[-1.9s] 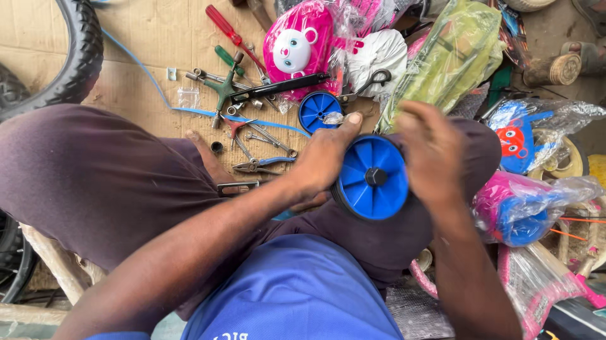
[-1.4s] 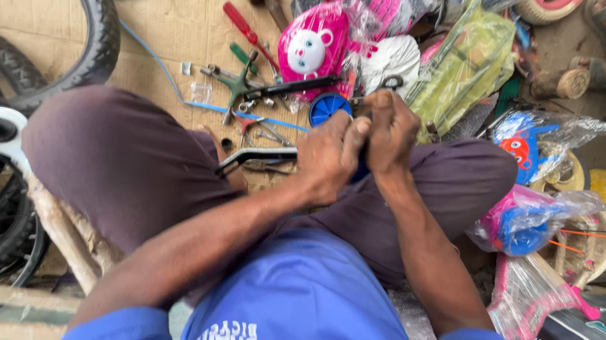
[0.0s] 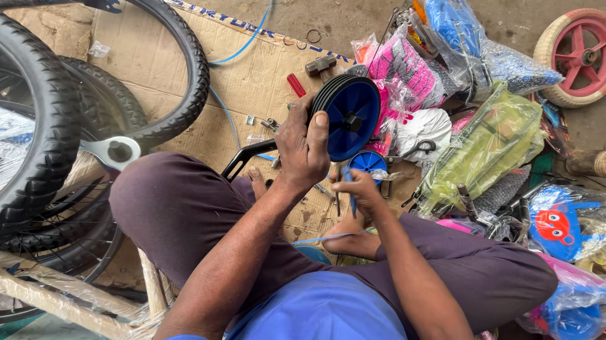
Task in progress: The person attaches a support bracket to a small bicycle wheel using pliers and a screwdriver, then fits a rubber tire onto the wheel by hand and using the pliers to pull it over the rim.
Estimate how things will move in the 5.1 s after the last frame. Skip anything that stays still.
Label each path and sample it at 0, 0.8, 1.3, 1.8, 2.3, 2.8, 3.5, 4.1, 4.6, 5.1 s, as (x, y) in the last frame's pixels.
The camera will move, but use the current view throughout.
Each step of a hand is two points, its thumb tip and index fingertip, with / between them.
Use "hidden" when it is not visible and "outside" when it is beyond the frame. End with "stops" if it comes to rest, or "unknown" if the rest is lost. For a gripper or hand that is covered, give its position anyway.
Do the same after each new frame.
blue training wheel with bracket and black hub cap: (348, 121) (369, 138) (363, 139) (359, 139) (312, 123) (79, 188) (180, 218) hidden hidden hidden
blue-handled pliers: (345, 189) (426, 154) (392, 153) (391, 158) (345, 174) (330, 184) (308, 199) stops
blue training wheel with black tire: (367, 169) (367, 169) (367, 169) (367, 169) (367, 169) (367, 169) (367, 169) (367, 169) (367, 169) (352, 162)
black metal support bracket: (342, 146) (342, 146) (342, 146) (342, 146) (342, 146) (342, 146) (342, 146) (336, 142) (388, 155) (295, 104)
left hand: (320, 114)/(317, 93) (340, 113)/(343, 113) (333, 109)/(336, 118) (327, 109)/(328, 124) (255, 108)/(283, 108) outside/(20, 222) (189, 226)/(163, 221) (166, 225)/(161, 223) (348, 167)/(343, 98) (314, 121)/(310, 98)
right hand: (334, 187)/(334, 179) (397, 173)/(421, 139) (383, 181)/(393, 146) (382, 180)/(391, 144) (339, 168)/(342, 165) (333, 169)/(337, 164) (323, 176)/(327, 168) (362, 129)/(366, 124) (407, 150)/(433, 149) (338, 176)/(356, 145)

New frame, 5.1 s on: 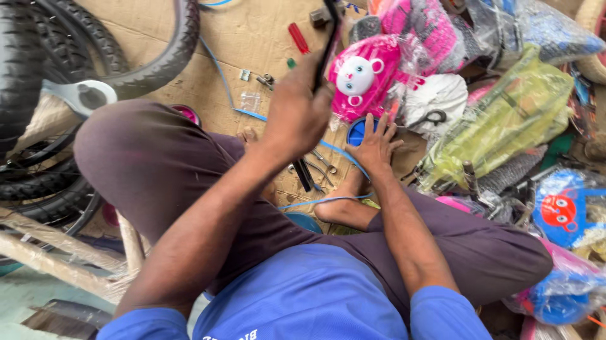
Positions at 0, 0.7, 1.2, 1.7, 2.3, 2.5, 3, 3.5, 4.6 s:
blue training wheel with black tire: (364, 133) (415, 95) (428, 109) (373, 76) (283, 6) (290, 0) (337, 32) (368, 66) (396, 122)
black metal support bracket: (324, 61) (376, 108) (380, 124) (340, 126) (291, 131) (281, 127) (290, 156) hidden (288, 149)
left hand: (331, 84)/(329, 56) (349, 130)/(359, 98) (350, 148)/(366, 110) (354, 141)/(359, 119) (300, 60)/(311, 63) (286, 48)/(311, 66) (316, 55)/(333, 89) (377, 103)/(356, 104) (364, 144)/(364, 131)
right hand: (346, 147)/(369, 114) (467, 114)/(430, 63) (461, 148)/(463, 60) (482, 116)/(432, 107) (333, 160)/(329, 157) (332, 148)/(328, 142) (324, 135)/(324, 131) (422, 73)/(426, 64) (401, 185)/(402, 185)

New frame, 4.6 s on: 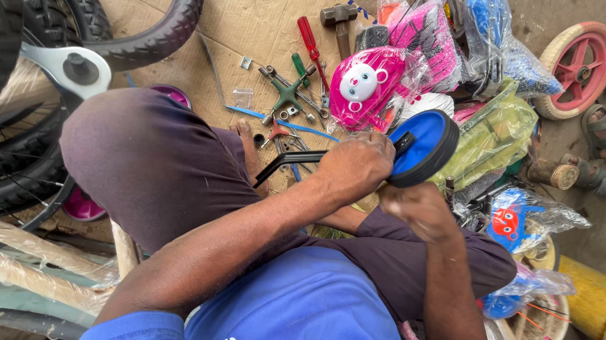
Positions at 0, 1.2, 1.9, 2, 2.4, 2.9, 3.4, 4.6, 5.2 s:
blue training wheel with black tire: (419, 148) (427, 155) (418, 161) (415, 165) (418, 167) (404, 161) (409, 132) (421, 157) (416, 157)
black metal support bracket: (301, 157) (304, 172) (299, 177) (299, 178) (301, 182) (308, 173) (344, 207) (309, 175) (302, 176)
small metal nut: hidden hidden hidden hidden hidden hidden hidden (433, 168) (421, 139)
left hand: (380, 162)/(379, 149) (385, 171)/(383, 159) (411, 171)/(384, 166) (417, 169)/(385, 171) (411, 182)/(384, 171) (401, 220)/(389, 142) (397, 165)/(392, 168) (412, 197)/(400, 168) (409, 197)/(392, 161)
right hand: (403, 203)/(403, 204) (474, 162)/(434, 138) (428, 162)/(414, 147) (432, 160)/(413, 145) (428, 161)/(399, 144) (437, 158)/(412, 142) (433, 184)/(438, 176) (437, 170)/(446, 160) (417, 169)/(430, 160)

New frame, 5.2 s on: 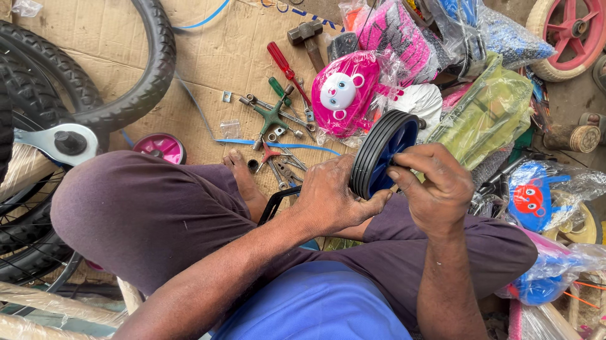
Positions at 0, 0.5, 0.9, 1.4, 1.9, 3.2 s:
blue training wheel with black tire: (385, 155) (360, 111) (337, 97) (357, 118) (355, 123) (352, 123)
black metal support bracket: (279, 197) (269, 176) (271, 179) (273, 183) (268, 182) (254, 183)
small metal nut: (384, 136) (367, 114) (344, 100) (364, 124) (362, 128) hidden
left hand: (387, 196)/(365, 163) (367, 157)/(350, 130) (353, 135)/(336, 114) (365, 155)/(344, 127) (361, 162)/(345, 136) (359, 162)/(335, 135)
right hand: (390, 166)/(398, 155) (403, 126)/(405, 112) (302, 158)/(301, 142) (322, 146)/(313, 132) (318, 141)/(306, 128) (390, 121)/(393, 110)

